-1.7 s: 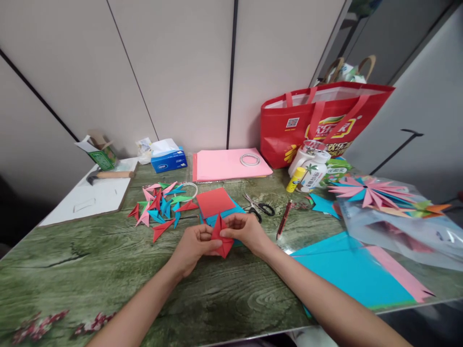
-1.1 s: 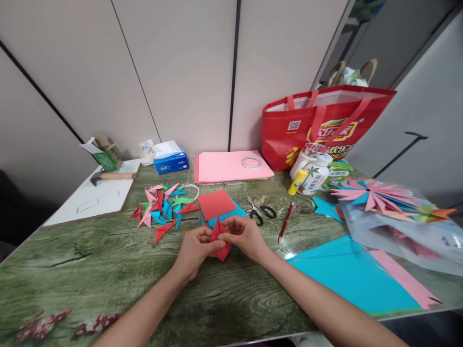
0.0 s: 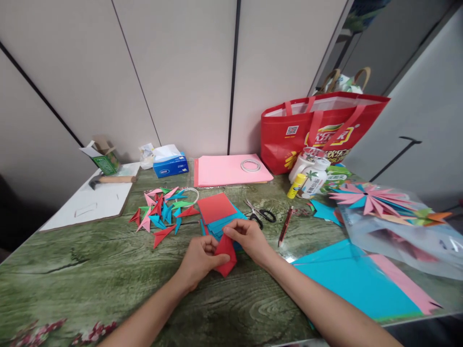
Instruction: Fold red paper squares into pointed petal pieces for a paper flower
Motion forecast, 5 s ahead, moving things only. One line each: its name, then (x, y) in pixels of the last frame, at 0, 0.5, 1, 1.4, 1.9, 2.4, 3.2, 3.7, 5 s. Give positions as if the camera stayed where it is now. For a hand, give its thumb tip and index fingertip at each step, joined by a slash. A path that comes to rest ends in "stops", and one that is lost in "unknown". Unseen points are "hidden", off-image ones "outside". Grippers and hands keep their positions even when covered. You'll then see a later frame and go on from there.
left hand: (233, 257)/(223, 254) (232, 256)/(221, 253) (233, 257)/(223, 254) (233, 255)/(223, 252) (234, 256)/(224, 255) (232, 247)/(228, 255) (236, 254)/(227, 259) (238, 259)/(225, 265) (233, 251)/(229, 256)
right hand: (223, 231)/(227, 235) (225, 232)/(229, 234) (226, 229)/(229, 235) (224, 237)/(226, 232) (225, 227)/(228, 237) (227, 227)/(229, 232) (227, 231)/(231, 245) (229, 227)/(234, 244) (229, 221)/(232, 242)

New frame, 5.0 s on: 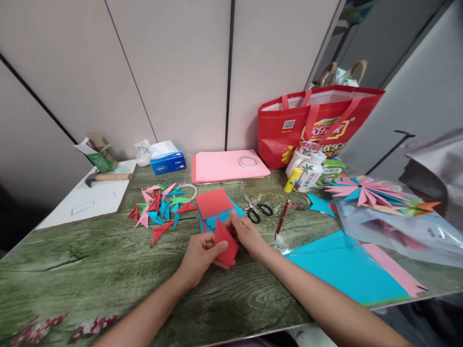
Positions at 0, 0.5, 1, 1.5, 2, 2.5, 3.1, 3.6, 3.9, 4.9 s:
folded red paper piece: (226, 244) (216, 237) (218, 238) (218, 234) (217, 234) (217, 235) (217, 236) (215, 237) (215, 240) (213, 234)
left hand: (230, 244)/(227, 249) (220, 231)/(218, 236) (214, 225)/(209, 218) (218, 230)/(213, 228) (213, 229)/(208, 223) (215, 232)/(212, 226) (214, 230)/(213, 224) (213, 231)/(218, 228) (213, 230)/(218, 232) (215, 236)/(211, 223)
right hand: (226, 215)/(230, 236) (220, 228)/(225, 234) (225, 230)/(222, 226) (223, 225)/(223, 218) (223, 228)/(221, 224) (220, 232)/(220, 225) (220, 231)/(218, 223) (220, 231)/(215, 225) (220, 232)/(216, 231) (223, 244)/(220, 239)

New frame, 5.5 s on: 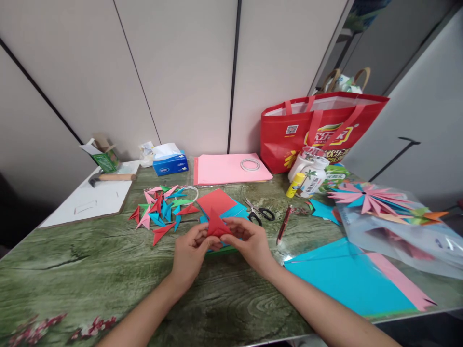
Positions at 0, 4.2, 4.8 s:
folded red paper piece: (217, 227) (237, 210) (214, 224)
right hand: (221, 238)/(224, 224) (240, 213)/(240, 217) (215, 229)/(224, 232)

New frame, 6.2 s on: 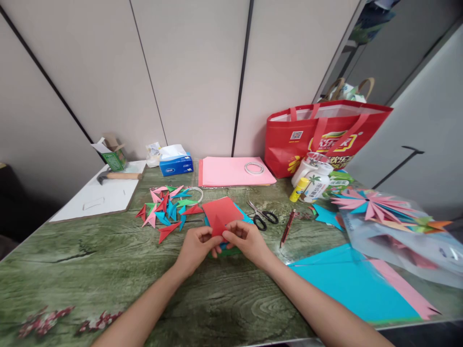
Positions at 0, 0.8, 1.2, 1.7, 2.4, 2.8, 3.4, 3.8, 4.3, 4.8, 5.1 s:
folded red paper piece: (218, 228) (217, 226) (214, 229) (212, 234) (216, 240) (217, 240) (213, 237) (220, 227) (225, 231) (221, 235) (223, 235)
left hand: (227, 238)/(223, 244) (222, 230)/(222, 235) (220, 231)/(220, 230) (218, 233)/(219, 229) (220, 241)/(220, 237) (222, 238)/(222, 233) (224, 233)/(219, 241) (221, 231)/(222, 232) (226, 236)/(228, 232) (222, 231)/(227, 248) (222, 231)/(223, 247)
right hand: (223, 235)/(226, 235) (224, 234)/(227, 230) (224, 234)/(224, 234) (225, 236)/(223, 234) (225, 235)/(225, 244) (222, 237)/(226, 247) (221, 237)/(224, 246) (227, 227)/(227, 236) (226, 231)/(228, 234) (224, 235)/(229, 237) (224, 234)/(229, 237)

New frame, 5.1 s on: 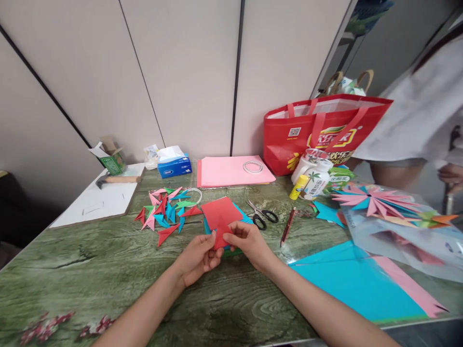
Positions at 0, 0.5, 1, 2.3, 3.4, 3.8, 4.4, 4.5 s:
left hand: (220, 233)/(221, 248) (224, 236)/(218, 252) (225, 238)/(221, 252) (224, 235)/(223, 238) (222, 236)/(219, 236) (221, 236)/(218, 226) (218, 238)/(215, 231) (219, 238)/(215, 231)
right hand: (222, 236)/(228, 238) (222, 237)/(227, 240) (224, 235)/(228, 236) (222, 236)/(223, 234) (220, 239)/(221, 232) (225, 234)/(224, 228) (224, 236)/(223, 235) (224, 236)/(223, 236)

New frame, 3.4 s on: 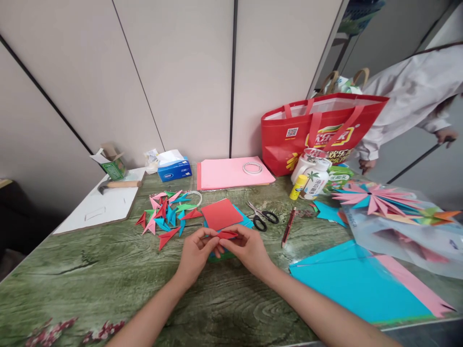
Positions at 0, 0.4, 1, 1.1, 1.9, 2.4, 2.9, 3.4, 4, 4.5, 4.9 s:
left hand: (222, 238)/(219, 238) (221, 238)/(217, 228) (218, 240)/(215, 233) (219, 240)/(215, 233) (216, 240)/(218, 243) (218, 240)/(215, 237) (218, 241)/(216, 242) (219, 243)/(227, 231) (222, 244)/(224, 241) (225, 244)/(222, 248) (226, 248)/(223, 250)
right hand: (220, 242)/(221, 235) (224, 236)/(223, 231) (223, 239)/(223, 238) (224, 239)/(222, 239) (222, 242)/(222, 239) (224, 243)/(222, 242) (224, 243)/(222, 242) (224, 241)/(225, 234) (223, 241)/(225, 234) (226, 240)/(229, 242) (221, 243)/(226, 246)

